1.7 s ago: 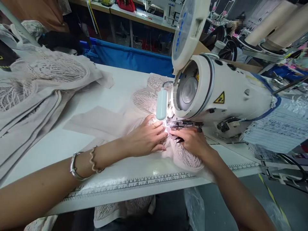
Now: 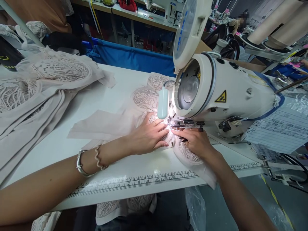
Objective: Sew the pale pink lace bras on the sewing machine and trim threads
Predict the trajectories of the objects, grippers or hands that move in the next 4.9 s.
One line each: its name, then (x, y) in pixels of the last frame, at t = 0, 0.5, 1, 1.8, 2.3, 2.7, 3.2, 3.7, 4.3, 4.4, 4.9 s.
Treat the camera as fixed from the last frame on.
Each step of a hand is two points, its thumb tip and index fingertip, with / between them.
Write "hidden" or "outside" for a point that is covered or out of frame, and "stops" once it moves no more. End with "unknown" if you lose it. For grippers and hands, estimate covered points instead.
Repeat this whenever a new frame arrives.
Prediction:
pale pink lace bra: (148, 94) (146, 91) (108, 73) (84, 61) outside outside outside outside hidden hidden outside
thread snips with black blades: (184, 140) (174, 149) (158, 164) (137, 110) (134, 195) outside outside outside outside outside outside
left hand: (170, 144)/(166, 135) (155, 107)/(156, 108) (69, 31)/(115, 52) outside unknown

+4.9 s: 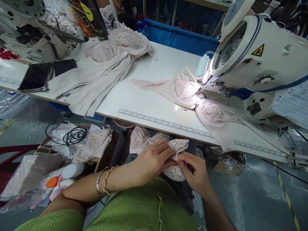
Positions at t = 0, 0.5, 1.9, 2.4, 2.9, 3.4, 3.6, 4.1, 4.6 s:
pale pink lace bra: (173, 160) (172, 158) (170, 149) (169, 153) (170, 152) (173, 154) stops
thread snips with black blades: (190, 167) (188, 163) (211, 157) (188, 160) (197, 159) (198, 155) (197, 154) (201, 151) (194, 154)
left hand: (178, 162)/(177, 157) (170, 153)/(168, 153) (155, 137)/(155, 137) (178, 162)/(171, 164) (176, 155)/(167, 159) (175, 155)/(166, 157) (180, 158)/(177, 152) (183, 150)/(178, 154) (180, 148)/(179, 152)
right hand: (178, 159)/(176, 165) (187, 154)/(178, 146) (197, 152)/(197, 156) (174, 159)/(175, 160) (184, 156)/(184, 159) (185, 150)/(190, 156) (183, 149)/(189, 152) (193, 145)/(187, 153) (181, 150)/(183, 154)

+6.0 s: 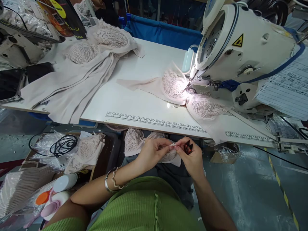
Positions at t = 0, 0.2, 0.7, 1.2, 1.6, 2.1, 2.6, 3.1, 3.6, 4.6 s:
pale pink lace bra: (169, 155) (170, 155) (170, 155) (169, 156) (169, 155) (168, 155) (170, 154) (168, 154) (176, 150) (171, 152)
thread snips with black blades: (188, 147) (188, 146) (180, 149) (184, 150) (184, 150) (185, 149) (185, 147) (199, 151) (215, 159) (229, 161)
left hand: (174, 146)/(176, 150) (175, 149)/(174, 151) (174, 146)/(174, 150) (175, 149)/(173, 154) (175, 148)/(174, 153) (173, 146)/(169, 146) (175, 147)/(170, 145) (164, 149)/(163, 149) (164, 152)/(168, 137) (158, 145)/(153, 142)
right hand: (175, 144)/(176, 147) (174, 144)/(176, 148) (179, 144)/(174, 146) (173, 146)/(175, 149) (179, 141)/(177, 145) (174, 146)/(175, 149) (173, 145)/(174, 150) (186, 144)/(185, 148) (200, 151)/(200, 152) (210, 152)/(210, 153)

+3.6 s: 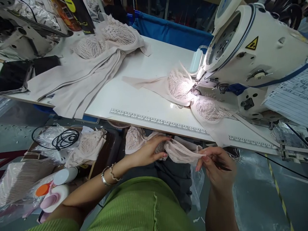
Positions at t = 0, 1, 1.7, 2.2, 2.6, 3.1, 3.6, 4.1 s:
pale pink lace bra: (178, 151) (173, 153) (165, 149) (163, 144) (161, 144) (162, 144) (168, 153) (170, 147)
thread snips with black blades: (219, 163) (233, 167) (216, 153) (212, 153) (209, 150) (215, 154) (204, 157) (193, 156)
left hand: (166, 153)/(170, 138) (161, 145)/(155, 142) (151, 136)/(148, 137) (148, 135)/(147, 134) (148, 134)/(147, 133) (149, 135)/(147, 133) (165, 153)/(169, 144) (178, 152)/(176, 159)
right hand: (203, 154)/(204, 155) (214, 155)/(214, 156) (199, 147)/(197, 149) (196, 145)/(194, 147) (194, 145)/(192, 145) (196, 147)/(196, 149) (188, 154)/(189, 160) (180, 152)/(179, 155)

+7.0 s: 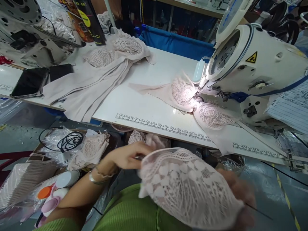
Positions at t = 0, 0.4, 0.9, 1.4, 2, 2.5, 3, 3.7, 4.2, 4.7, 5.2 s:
pale pink lace bra: (185, 183) (152, 157) (126, 152) (131, 135) (131, 135) (135, 135) (154, 153) (153, 143) stops
thread snips with black blades: hidden (185, 159) (167, 146) (158, 127) (159, 136) (164, 139) (185, 156) (217, 107) (210, 108) (203, 112) (200, 112)
left hand: (158, 169)/(153, 174) (152, 158)/(150, 163) (114, 128)/(112, 134) (110, 113)/(113, 112) (114, 113)/(112, 114) (113, 114)/(112, 115) (145, 148)/(145, 151) (179, 132)/(178, 134) (184, 106)/(184, 111) (183, 102)/(191, 104) (187, 98)/(190, 103)

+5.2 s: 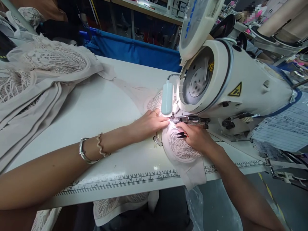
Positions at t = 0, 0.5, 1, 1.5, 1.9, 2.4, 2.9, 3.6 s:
pale pink lace bra: (169, 127) (174, 128) (173, 130) (167, 130) (171, 135) (162, 138) stops
thread snips with black blades: (181, 135) (182, 134) (182, 134) (181, 135) (183, 133) (185, 140) stops
left hand: (162, 123)/(168, 127) (173, 138)/(165, 132) (165, 138)/(171, 128) (160, 124)/(169, 124) (169, 137)/(174, 135) (168, 133)/(174, 136) (163, 126)/(164, 132) (164, 131)/(164, 132)
right hand: (184, 132)/(176, 127) (180, 125)/(177, 124) (189, 131)/(173, 126) (188, 132)/(174, 125) (187, 133)/(173, 126) (186, 131)/(174, 134) (183, 131)/(171, 131) (185, 131)/(171, 129)

